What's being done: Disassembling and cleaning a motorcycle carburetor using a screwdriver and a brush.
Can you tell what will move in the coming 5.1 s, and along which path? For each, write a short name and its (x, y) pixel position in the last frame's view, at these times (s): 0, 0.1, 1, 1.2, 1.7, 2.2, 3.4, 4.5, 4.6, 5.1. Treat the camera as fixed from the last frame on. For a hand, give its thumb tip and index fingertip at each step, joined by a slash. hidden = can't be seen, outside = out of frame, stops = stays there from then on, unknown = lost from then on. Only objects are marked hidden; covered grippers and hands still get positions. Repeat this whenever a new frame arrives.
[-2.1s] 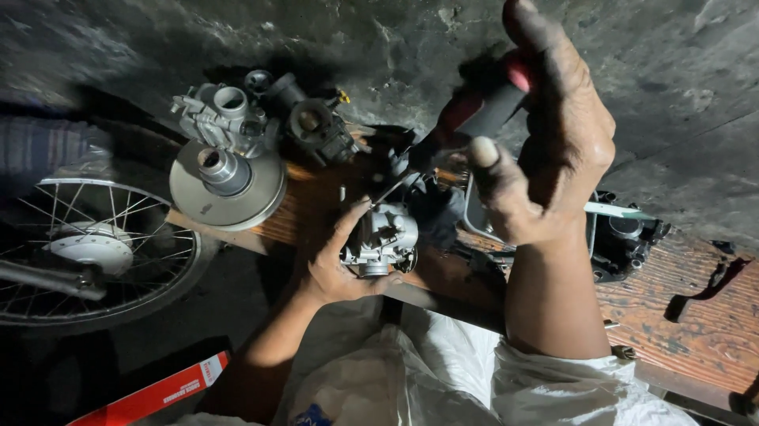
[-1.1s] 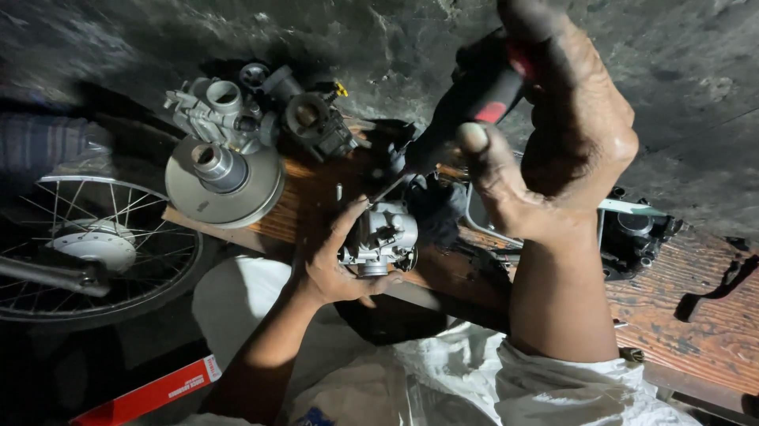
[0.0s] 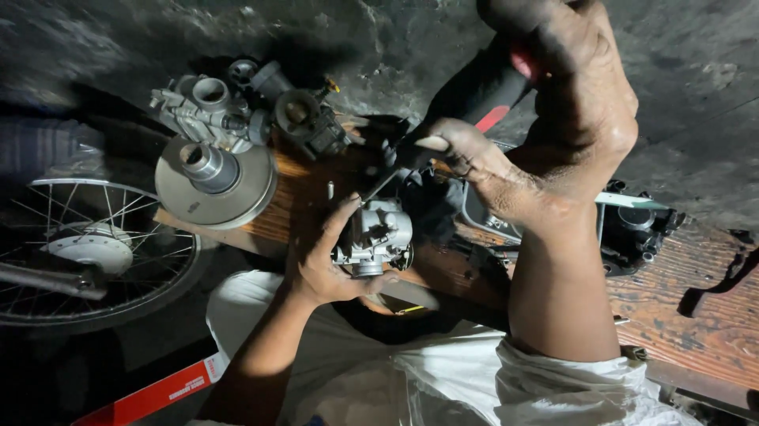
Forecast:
red and black screwdriver: (453, 118) (456, 117) (448, 106) (446, 104) (452, 109) (445, 109) (457, 113) (449, 111) (448, 110) (445, 116)
right hand: (420, 118)/(501, 12) (414, 127)/(501, 5) (432, 115)/outside (471, 115)/outside (406, 125)/(493, 3) (457, 117)/outside (415, 121)/(492, 11) (452, 122)/outside (470, 132)/outside (446, 129)/(496, 25)

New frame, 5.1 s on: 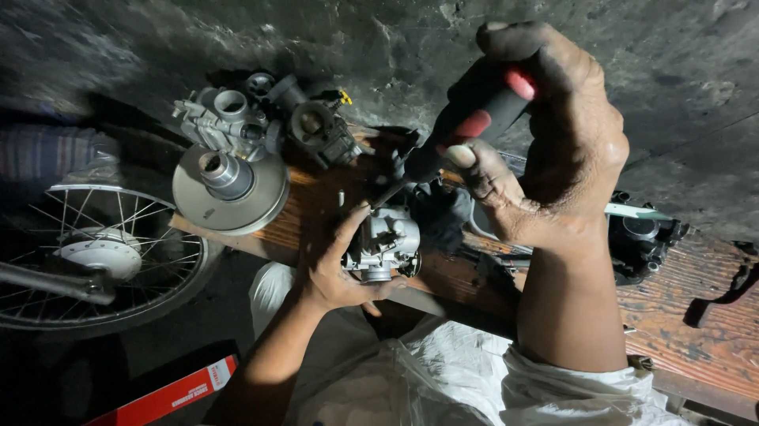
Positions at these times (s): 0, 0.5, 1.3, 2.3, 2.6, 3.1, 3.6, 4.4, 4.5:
red and black screwdriver: (459, 130) (437, 106) (541, 85) (459, 110) (480, 120) (474, 124) (464, 123) (466, 128) (469, 128)
silver carburetor body: (384, 243) (384, 241) (376, 230) stops
left hand: (402, 276)/(363, 208) (400, 279)/(361, 208) (399, 272)/(353, 192) stops
right hand: (460, 142)/(509, 47) (395, 175)/(401, 87) (473, 178)/(484, 129) (433, 199)/(437, 143) (457, 188)/(458, 104) (480, 153)/outside (457, 145)/(514, 0) (480, 127)/(531, 12) (464, 134)/(534, 24)

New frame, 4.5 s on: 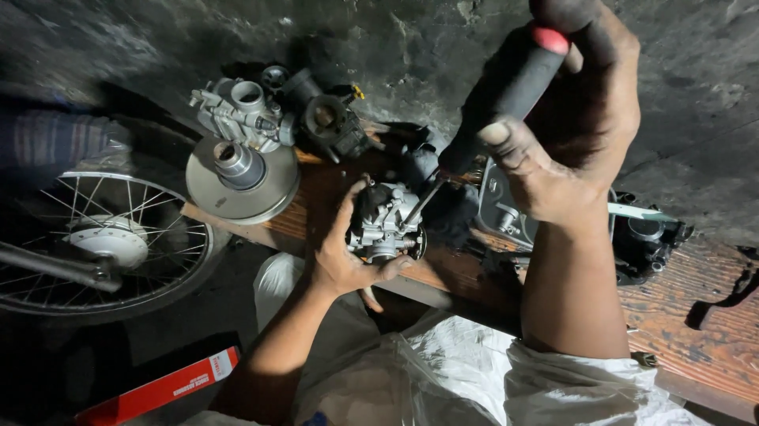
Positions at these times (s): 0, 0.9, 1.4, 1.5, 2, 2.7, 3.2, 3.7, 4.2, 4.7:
red and black screwdriver: (489, 115) (486, 116) (505, 117) (499, 115) (508, 124) (510, 130) (507, 127) (507, 130) (514, 137) (514, 134)
right hand: (483, 121)/(559, 11) (514, 129)/(554, 1) (486, 147)/(565, 22) (507, 121)/(561, 2) (480, 132)/(570, 34) (486, 138)/(576, 40) (526, 121)/(571, 21) (548, 134)/(574, 18) (503, 139)/(558, 46) (487, 137)/(559, 41)

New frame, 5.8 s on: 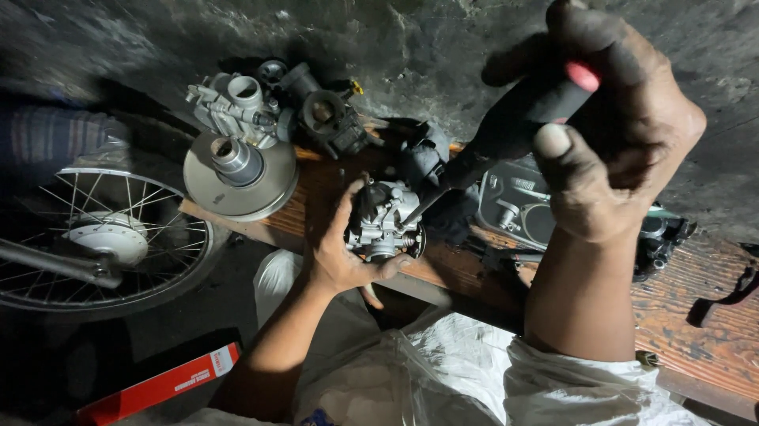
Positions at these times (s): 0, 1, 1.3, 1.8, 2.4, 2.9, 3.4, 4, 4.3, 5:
right hand: (537, 130)/(571, 23) (503, 139)/(553, 40) (542, 133)/(571, 24) (512, 141)/(561, 31) (491, 147)/(554, 46) (514, 137)/(562, 42) (532, 137)/(572, 25) (540, 134)/(574, 20) (495, 134)/(552, 33) (487, 142)/(552, 41)

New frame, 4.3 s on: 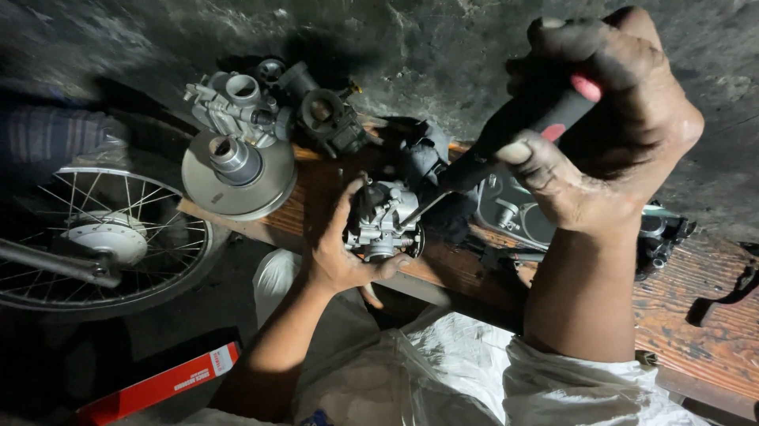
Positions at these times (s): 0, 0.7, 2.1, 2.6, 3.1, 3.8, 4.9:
red and black screwdriver: (511, 135) (513, 137) (502, 129) (500, 124) (504, 129) stops
right hand: (494, 133)/(552, 30) (486, 140)/(552, 38) (525, 135)/(559, 4) (524, 140)/(569, 3) (506, 141)/(552, 28) (527, 136)/(564, 12) (524, 139)/(556, 19)

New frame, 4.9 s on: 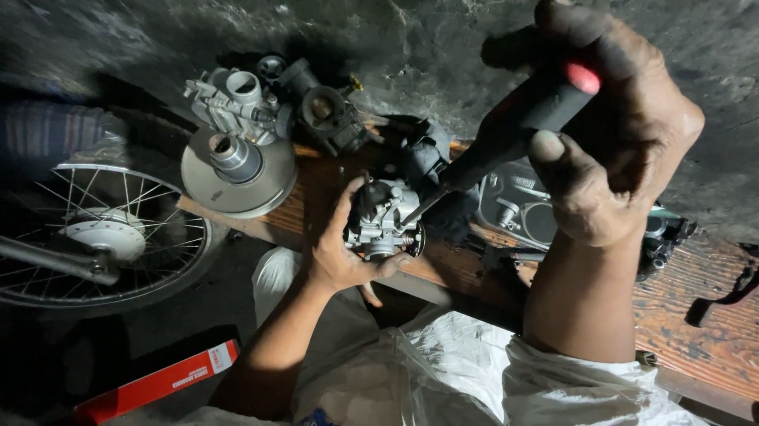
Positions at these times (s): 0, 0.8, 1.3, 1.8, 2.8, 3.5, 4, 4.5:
right hand: (529, 139)/(562, 18) (524, 134)/(561, 29) (527, 144)/(565, 16) (501, 153)/(552, 52) (504, 131)/(554, 37) (512, 143)/(554, 39) (526, 145)/(557, 15) (500, 151)/(547, 30)

